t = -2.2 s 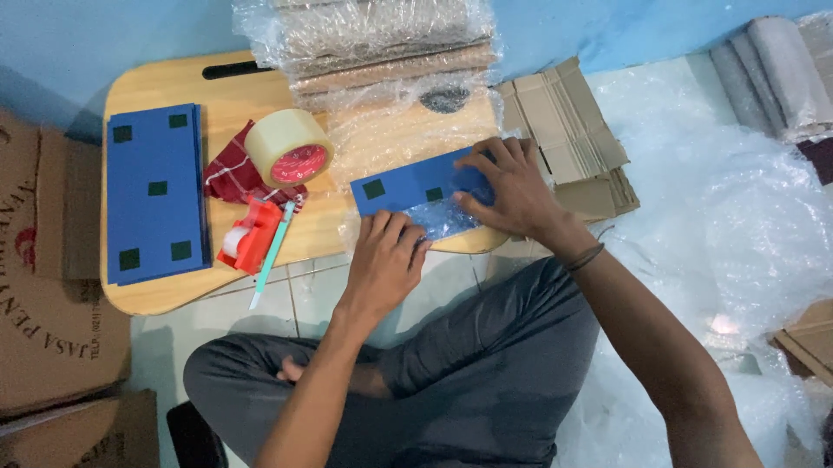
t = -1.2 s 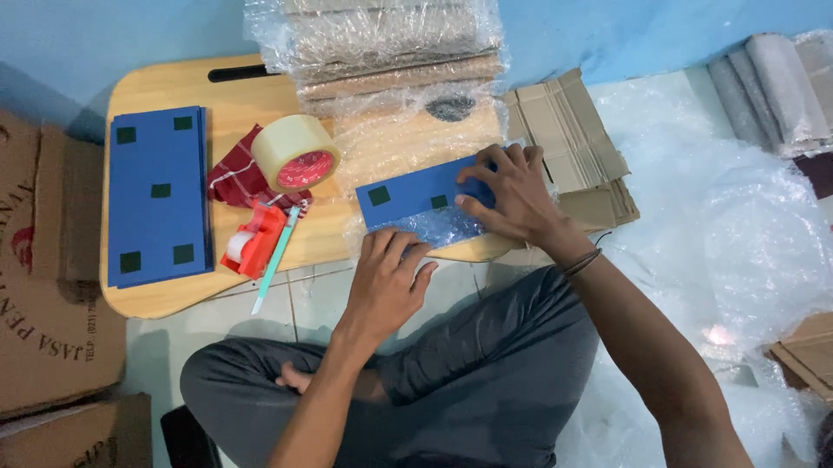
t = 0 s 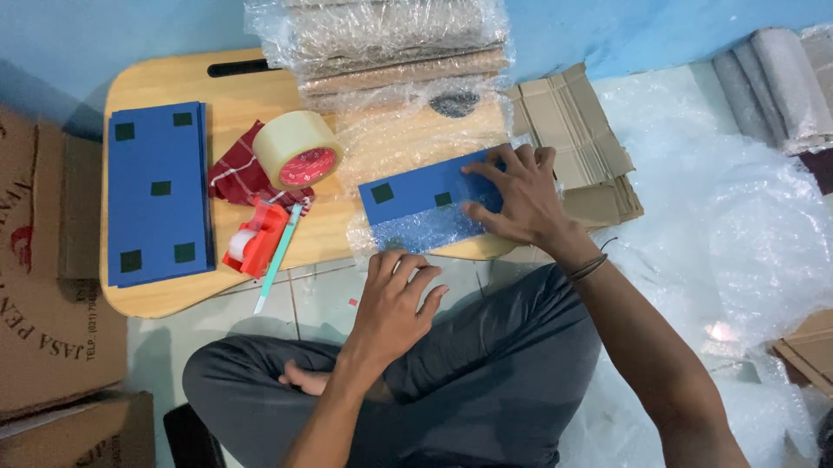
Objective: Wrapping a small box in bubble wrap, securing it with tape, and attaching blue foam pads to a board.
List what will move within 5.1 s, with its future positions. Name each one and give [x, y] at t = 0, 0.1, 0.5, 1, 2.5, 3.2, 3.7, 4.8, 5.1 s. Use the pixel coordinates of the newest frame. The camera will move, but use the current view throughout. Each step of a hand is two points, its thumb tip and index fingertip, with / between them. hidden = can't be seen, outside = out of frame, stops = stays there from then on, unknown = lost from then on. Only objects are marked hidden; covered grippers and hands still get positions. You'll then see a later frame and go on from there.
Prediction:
blue board with dark square pads and a white reverse: [437, 202] [439, 202] [437, 204] [437, 198] [444, 221] [447, 238] [444, 229] [446, 220] [437, 215]
clear bubble wrap sheet: [427, 166] [429, 168] [427, 168] [427, 164] [439, 178] [439, 190] [438, 186] [433, 204] [439, 232]
left hand: [446, 285]/[439, 269] [446, 285]/[439, 270] [444, 283]/[438, 268] [444, 284]/[437, 267] [382, 266]/[402, 243] [412, 279]/[432, 257] [411, 268]/[432, 244] [404, 257]/[426, 234] [404, 255]/[413, 223]
right hand: [461, 205]/[470, 174] [466, 200]/[473, 170] [459, 174]/[480, 161] [462, 186]/[477, 163] [483, 266]/[464, 240] [494, 115]/[506, 108] [513, 109]/[510, 89] [517, 250]/[522, 227] [525, 290]/[519, 280]

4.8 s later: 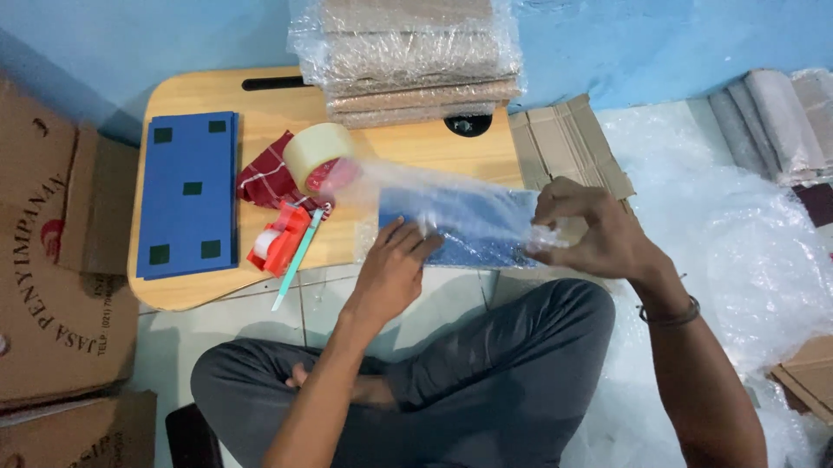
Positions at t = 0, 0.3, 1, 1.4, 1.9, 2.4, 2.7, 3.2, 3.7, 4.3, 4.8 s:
blue board with dark square pads and a white reverse: [458, 229] [451, 223] [458, 223] [458, 223] [458, 223] [454, 224] [458, 238] [468, 211] [464, 212] stops
clear bubble wrap sheet: [449, 211] [455, 237] [465, 250] [461, 248] [460, 234] [455, 225] [459, 240] [468, 213] [464, 212] stops
roll of packing tape: [321, 159] [321, 159] [321, 159] [321, 159] [321, 159] [321, 159] [321, 159] [321, 159] [329, 149] [353, 139] [353, 139]
left hand: [417, 262]/[439, 241] [417, 260]/[427, 230] [393, 275]/[402, 269] [383, 291]/[399, 278] [423, 321]/[400, 277] [400, 253]/[419, 230] [397, 260]/[419, 246] [399, 199]/[413, 175] [402, 190]/[408, 173] [437, 227]/[438, 228] [433, 227]/[439, 218]
right hand: [527, 256]/[532, 235] [535, 293]/[529, 285] [546, 338]/[532, 315] [533, 320]/[519, 299] [531, 322]/[537, 315] [499, 262]/[487, 230] [515, 274]/[495, 250] [527, 213]/[533, 190] [511, 198]/[513, 165] [469, 233]/[463, 221] [469, 220]/[466, 215]

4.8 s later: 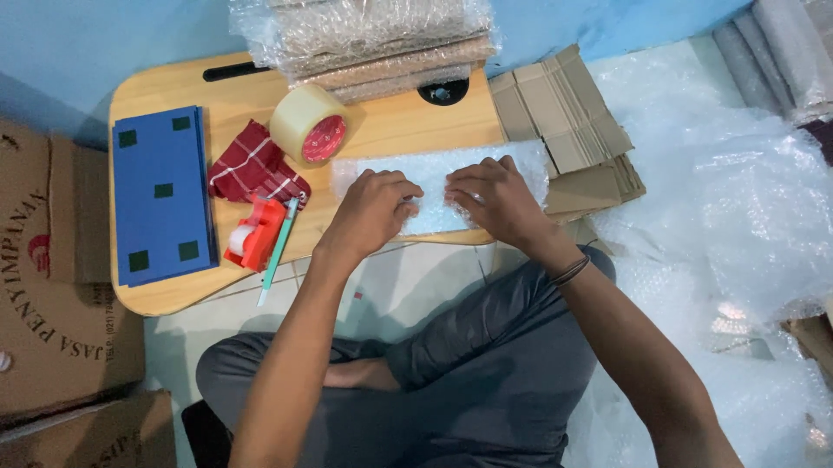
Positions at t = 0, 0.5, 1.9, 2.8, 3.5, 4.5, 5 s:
left hand: [414, 208]/[420, 198] [418, 217]/[426, 193] [415, 208]/[417, 172] [423, 215]/[426, 220] [417, 241]/[412, 246] [398, 243]/[405, 214] [393, 243]/[389, 205]
right hand: [452, 198]/[447, 192] [454, 176]/[452, 177] [429, 175]/[436, 173] [429, 233]/[431, 191] [431, 217]/[433, 187] [486, 232]/[483, 204] [467, 217]/[475, 179]

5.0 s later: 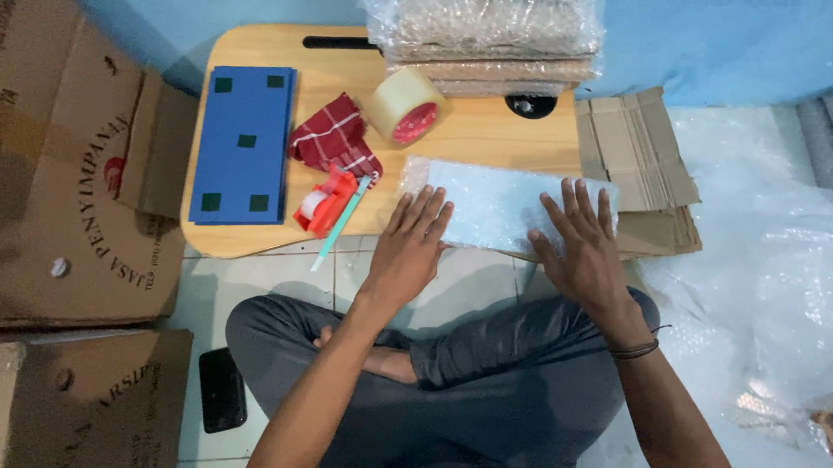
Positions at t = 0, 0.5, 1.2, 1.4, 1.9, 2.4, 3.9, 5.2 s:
red tape dispenser: [325, 202] [325, 202] [331, 195] [326, 197] [406, 233] [402, 236] [324, 195] [342, 203]
left hand: [447, 241]/[453, 203] [444, 243]/[451, 200] [351, 220]/[315, 181] [332, 218]/[304, 183] [387, 244]/[397, 211] [383, 247]/[390, 215] [323, 212]/[285, 176] [533, 262]/[531, 264]
right hand: [528, 231]/[541, 196] [559, 224]/[549, 199] [549, 234]/[555, 223] [526, 225]/[529, 219] [409, 243]/[403, 218] [436, 255]/[441, 255] [549, 227]/[541, 215] [535, 279]/[582, 252]

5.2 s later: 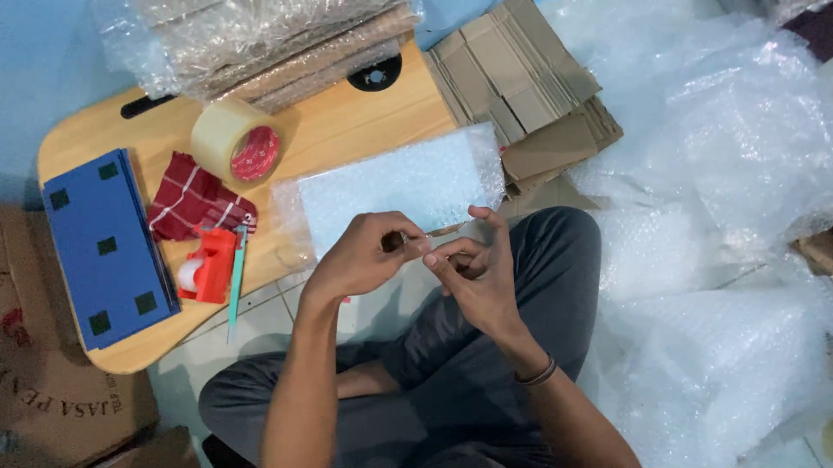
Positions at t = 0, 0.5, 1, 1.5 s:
left hand: [418, 244]/[421, 245] [431, 201]/[430, 210] [423, 207]/[403, 208] [424, 209]/[405, 207]
right hand: [431, 258]/[472, 209] [448, 212]/[482, 200] [443, 215]/[476, 208] [447, 204]/[502, 202]

